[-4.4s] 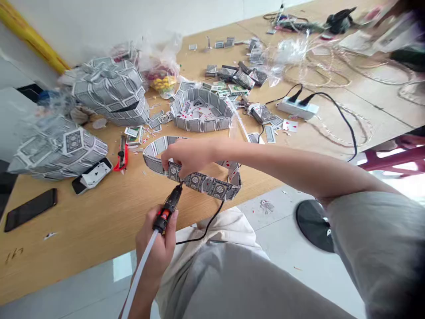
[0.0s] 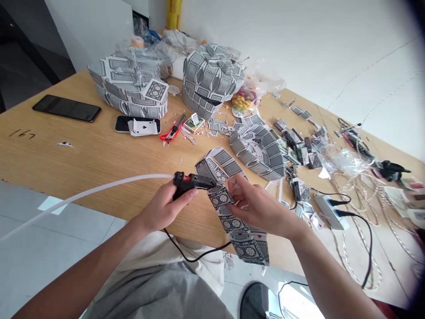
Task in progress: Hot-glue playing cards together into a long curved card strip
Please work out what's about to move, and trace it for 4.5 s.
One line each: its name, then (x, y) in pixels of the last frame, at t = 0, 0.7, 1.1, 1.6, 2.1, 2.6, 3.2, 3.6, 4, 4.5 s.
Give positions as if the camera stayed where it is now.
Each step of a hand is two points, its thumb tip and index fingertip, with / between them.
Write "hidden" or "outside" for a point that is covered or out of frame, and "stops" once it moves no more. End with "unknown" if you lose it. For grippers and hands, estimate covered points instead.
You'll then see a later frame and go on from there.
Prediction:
black hot glue gun: (191, 183) (192, 183) (192, 184) (191, 184) (189, 179) (192, 182) (184, 183) (178, 199) (195, 214) (204, 214)
left hand: (197, 190)/(186, 202) (199, 191)/(185, 204) (199, 192)/(187, 204) (198, 191)/(191, 199) (197, 186)/(187, 195) (200, 190)/(191, 201) (189, 191)/(181, 197) (183, 207)/(180, 205) (194, 221)/(194, 210) (201, 218)/(204, 208)
right hand: (230, 207)/(234, 196) (232, 207)/(236, 197) (232, 206)/(237, 197) (231, 208)/(238, 198) (230, 207)/(237, 198) (231, 208)/(237, 199) (231, 207)/(236, 198) (228, 198)/(217, 191) (228, 185)/(216, 186) (228, 185)/(213, 186)

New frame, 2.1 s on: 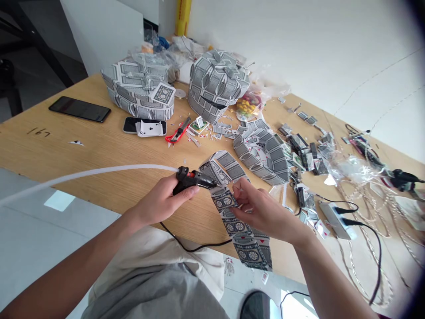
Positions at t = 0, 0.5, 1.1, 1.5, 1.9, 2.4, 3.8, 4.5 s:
black hot glue gun: (193, 180) (196, 183) (187, 183) (177, 198) (189, 211) (197, 209) (195, 208) (200, 211)
curved playing-card strip loop: (230, 211) (231, 211) (231, 210) (229, 204) stops
left hand: (200, 187)/(191, 196) (204, 191)/(194, 201) (193, 191)/(184, 198) (186, 207)/(184, 205) (196, 222)/(197, 210) (203, 219)/(207, 209) (198, 218)/(203, 211) (205, 221)/(208, 213)
right hand: (233, 209)/(239, 201) (233, 210)/(240, 202) (234, 209)/(239, 201) (231, 200)/(220, 192) (231, 188)/(219, 188) stops

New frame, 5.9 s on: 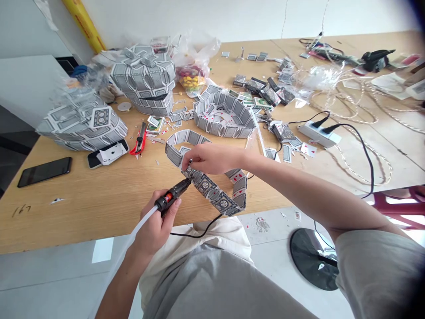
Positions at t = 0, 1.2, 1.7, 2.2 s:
black hot glue gun: (171, 195) (146, 181) (146, 172) (148, 197)
curved playing-card strip loop: (207, 177) (205, 173) (206, 168) (204, 150)
left hand: (176, 200)/(172, 196) (146, 178)/(145, 200) (163, 176)/(163, 170) (169, 155)/(175, 151)
right hand: (193, 165)/(184, 173) (229, 170)/(232, 156) (237, 162)/(226, 154) (221, 137)/(214, 131)

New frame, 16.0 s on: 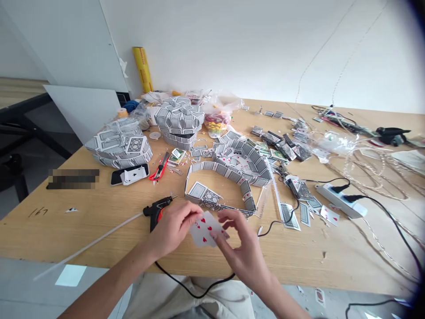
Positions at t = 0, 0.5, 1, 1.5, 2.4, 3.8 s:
red hearts playing card: (210, 229) (232, 235) (229, 236) (221, 216) (215, 150) (217, 161)
red hearts playing card: (202, 230) (191, 231) (165, 182) (172, 180) hidden hidden
left hand: (199, 214)/(201, 217) (179, 218)/(180, 220) (158, 184)/(161, 183) (176, 187)/(179, 189) (210, 148)/(212, 146) (203, 174)/(213, 160)
right hand: (214, 233)/(215, 223) (226, 231)/(223, 232) (225, 233)/(221, 233) (217, 213)/(215, 213) (228, 151)/(225, 146) (225, 163)/(231, 127)

